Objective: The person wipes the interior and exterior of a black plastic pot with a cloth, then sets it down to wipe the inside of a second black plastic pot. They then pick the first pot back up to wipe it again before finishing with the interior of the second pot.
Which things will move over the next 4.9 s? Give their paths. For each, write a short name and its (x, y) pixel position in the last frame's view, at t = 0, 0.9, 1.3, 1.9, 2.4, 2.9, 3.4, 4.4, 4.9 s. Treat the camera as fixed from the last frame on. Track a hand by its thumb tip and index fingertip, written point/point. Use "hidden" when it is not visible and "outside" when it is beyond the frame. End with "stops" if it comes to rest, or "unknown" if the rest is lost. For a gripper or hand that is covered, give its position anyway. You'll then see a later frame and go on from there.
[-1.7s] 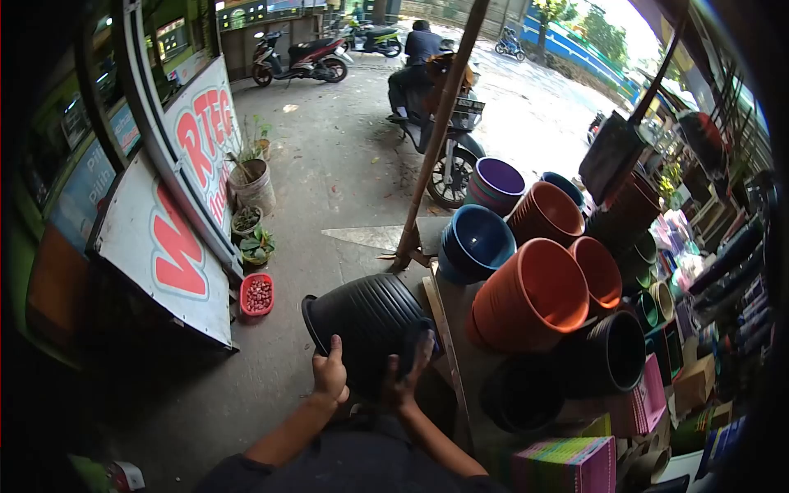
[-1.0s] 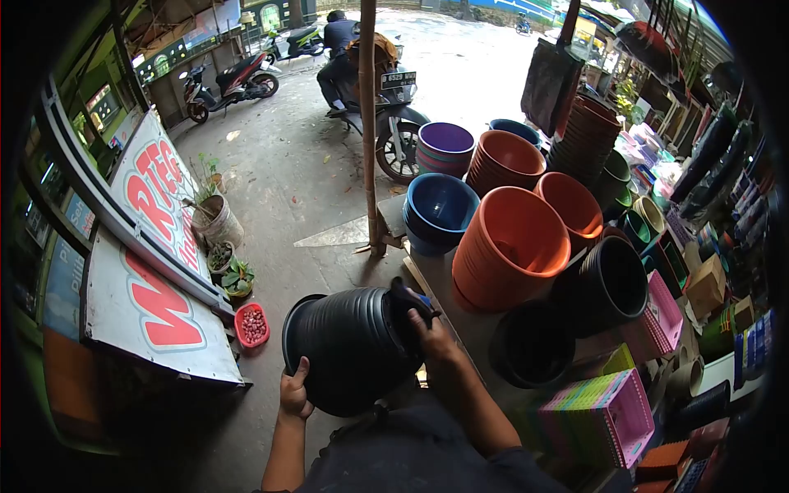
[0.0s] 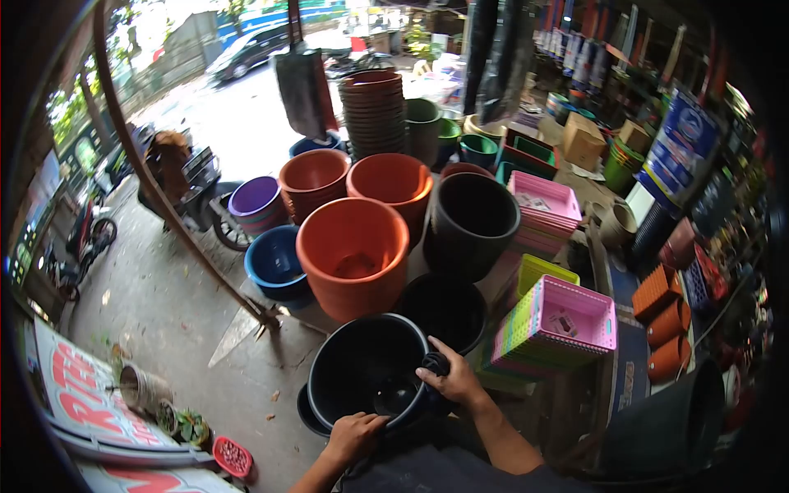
black ribbed plastic pot: (370, 373) (445, 309) (437, 321) stops
blue cloth: (435, 370) (493, 335) (479, 342) (475, 343) (474, 357) (414, 397) (358, 398) (344, 388) (343, 389)
left hand: (378, 434)/(386, 421) (439, 349)/(449, 344) (432, 360)/(438, 354) (429, 356)/(437, 352) (408, 382)/(412, 372) (322, 473)/(325, 482) (334, 463)/(335, 467) (321, 436)/(316, 440) (316, 435)/(311, 439)
right hand: (417, 373)/(432, 341) (484, 332)/(501, 316) (471, 344)/(489, 326) (470, 347)/(490, 325) (471, 344)/(487, 334) (412, 387)/(424, 383) (355, 395)/(355, 390) (339, 382)/(341, 377) (336, 383)/(336, 381)

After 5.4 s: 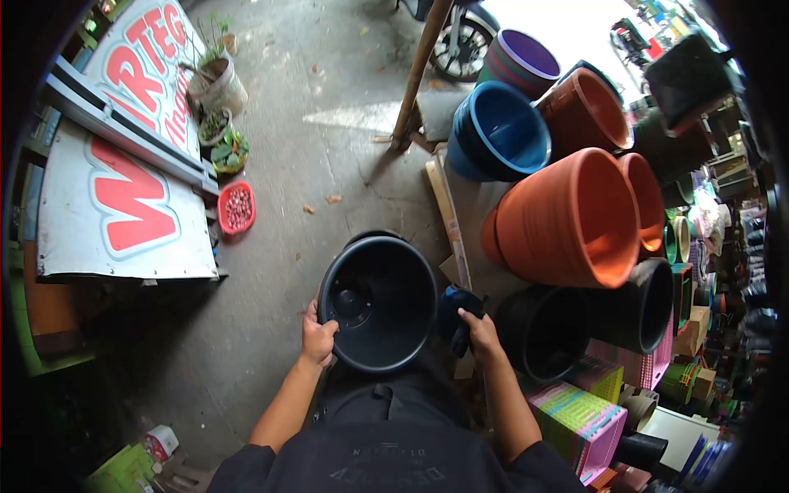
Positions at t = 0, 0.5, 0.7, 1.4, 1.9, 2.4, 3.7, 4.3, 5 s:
black ribbed plastic pot: (377, 304) (433, 356) (417, 351) (416, 352) (407, 361) (406, 343) (371, 340) (371, 333) (355, 340)
blue cloth: (457, 316) hidden hidden hidden hidden hidden (440, 298) (431, 301) (478, 302)
left hand: (337, 326)/(331, 299) (354, 387)/(351, 357) (343, 388)/(336, 356) (343, 391)/(330, 364) (333, 391)/(323, 366) (328, 389)/(312, 353) (307, 376)/(291, 315) (322, 354)/(308, 316) (291, 368)/(269, 311)
right hand: (458, 310)/(455, 304) (365, 296)/(374, 270) (362, 344)/(357, 319) (389, 347)/(387, 334) (409, 291)/(399, 277) (345, 311)/(330, 308) (408, 327)/(401, 307) (465, 282)/(420, 275) (457, 358)/(460, 315)

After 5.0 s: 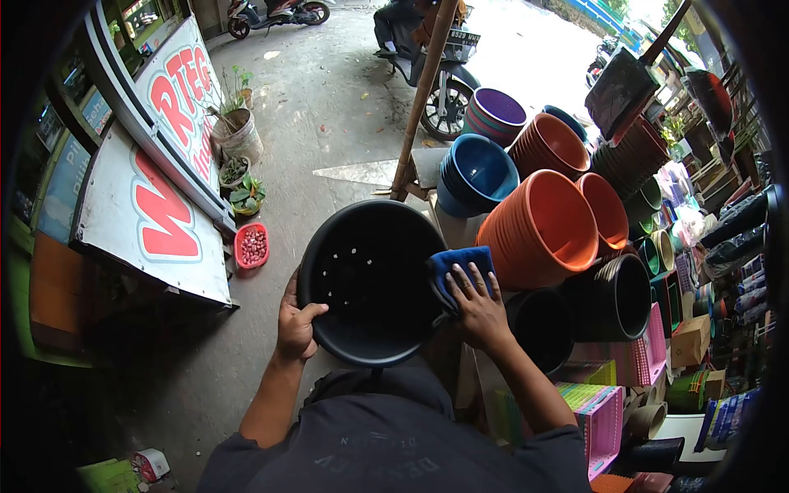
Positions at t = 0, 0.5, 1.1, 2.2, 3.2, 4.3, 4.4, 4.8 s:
black ribbed plastic pot: (374, 283) (370, 277) (350, 269) (344, 260) (356, 271) (356, 300) (367, 295) (371, 323)
blue cloth: (459, 274) (383, 338) (373, 334) (382, 316) (415, 307) (377, 276) (342, 316) (403, 249)
left hand: (325, 307)/(315, 263) (324, 310)/(309, 269) (327, 325)/(293, 293) (322, 317)/(284, 282) (311, 301)/(294, 262) (310, 297)/(321, 305) (297, 294)/(323, 310) (303, 328)/(319, 322)
right hand: (448, 323)/(446, 283) (360, 370)/(358, 315) (363, 347)/(357, 335) (365, 335)/(351, 315) (398, 340)/(379, 325) (376, 327)/(370, 285) (343, 355)/(321, 318) (405, 260)/(390, 260)

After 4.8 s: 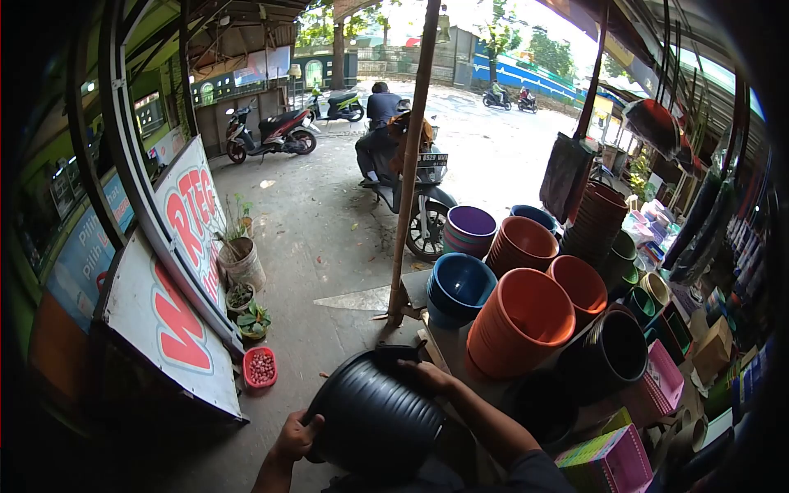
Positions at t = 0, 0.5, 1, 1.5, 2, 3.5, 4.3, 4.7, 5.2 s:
black ribbed plastic pot: (376, 413) (351, 356) (383, 398) (402, 412) (379, 388) (391, 410) (510, 427) (549, 412) (522, 417)
blue cloth: (397, 357) (409, 385) (373, 370) (426, 358) (429, 410) (469, 395) (587, 444) (592, 449) (549, 447)
left hand: (321, 416)/(334, 416) (302, 372)/(328, 361) (339, 384)/(361, 385) (360, 404)/(369, 405) (322, 385)/(345, 381) (361, 392)/(374, 390) (507, 457)/(524, 453) (537, 431)/(552, 432) (515, 430)/(521, 432)
right hand: (399, 364)/(389, 367) (392, 398)/(394, 382) (370, 406)/(365, 375) (424, 367)/(417, 371) (416, 425)/(421, 402) (464, 404)/(461, 396) (583, 436)/(585, 431) (588, 440)/(596, 442) (544, 447)/(568, 439)

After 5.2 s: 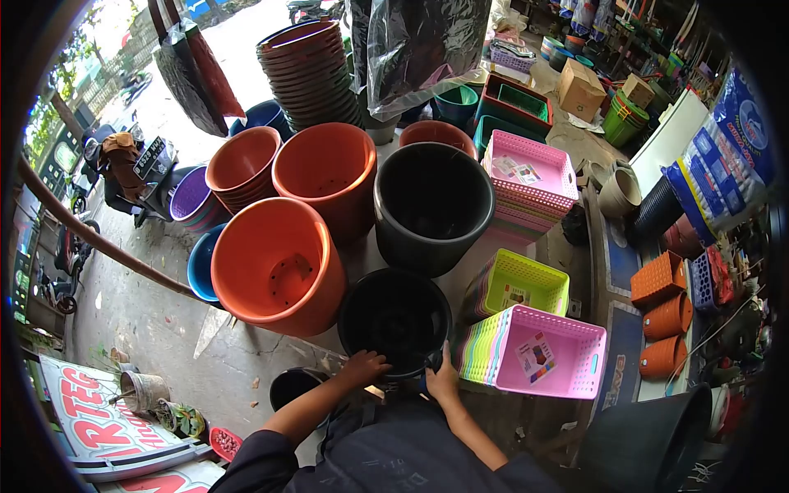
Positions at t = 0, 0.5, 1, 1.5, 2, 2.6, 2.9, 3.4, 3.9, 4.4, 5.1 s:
black ribbed plastic pot: (296, 391) (296, 391) (296, 391) (296, 391) (296, 391) (298, 401) (298, 402) (274, 405) (252, 450) (238, 461) (223, 475)
blue cloth: (433, 365) (431, 367) (431, 396) (325, 403) (312, 378) (311, 376) (312, 378) (295, 377) (293, 424) hidden hidden
left hand: (380, 373)/(390, 368) (381, 371)/(386, 369) (331, 428)/(333, 416) (303, 473)/(304, 470) (299, 436)/(295, 435) (295, 426)/(292, 429) (293, 425)/(290, 429) (263, 428)/(255, 419) (254, 477)/(227, 460) outside/(222, 486) outside
right hand: (427, 369)/(450, 341) (427, 369)/(449, 340) (429, 393)/(448, 373) (329, 407)/(331, 399) (313, 380)/(311, 371) (309, 374)/(308, 366) (308, 375)/(309, 370) (283, 370)/(291, 368) (289, 418)/(294, 409) (257, 462)/(239, 449) (295, 439)/(291, 435)

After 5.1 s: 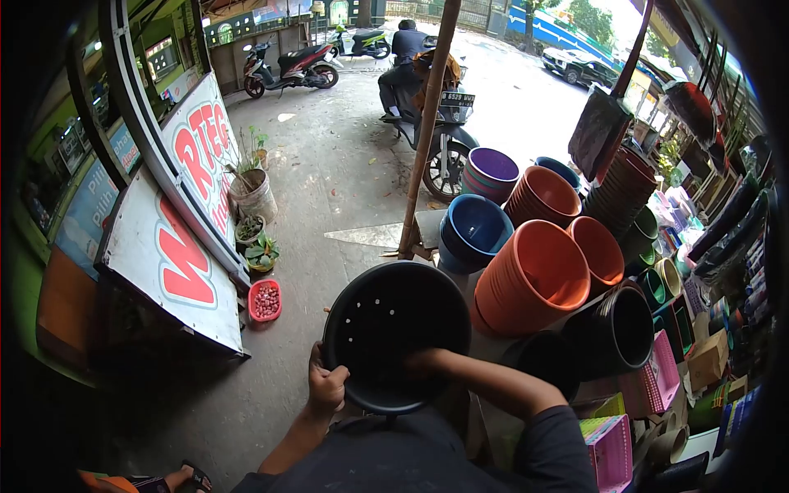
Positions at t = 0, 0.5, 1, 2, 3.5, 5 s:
black ribbed plastic pot: (397, 336) (398, 341) (399, 338) (381, 332) (357, 314) (329, 323)
blue cloth: hidden hidden hidden (417, 348) (392, 366) (411, 346)
left hand: (347, 371)/(340, 345) (347, 369)/(345, 339) (347, 378)/(348, 355) (331, 343)/(329, 332) (314, 340)/(307, 323) (266, 343)/(252, 288)
right hand: (410, 372)/(404, 367) (412, 376)/(410, 363) (430, 288)/(405, 281) (392, 371)/(396, 354) (376, 396)/(365, 364) (397, 379)/(381, 365)

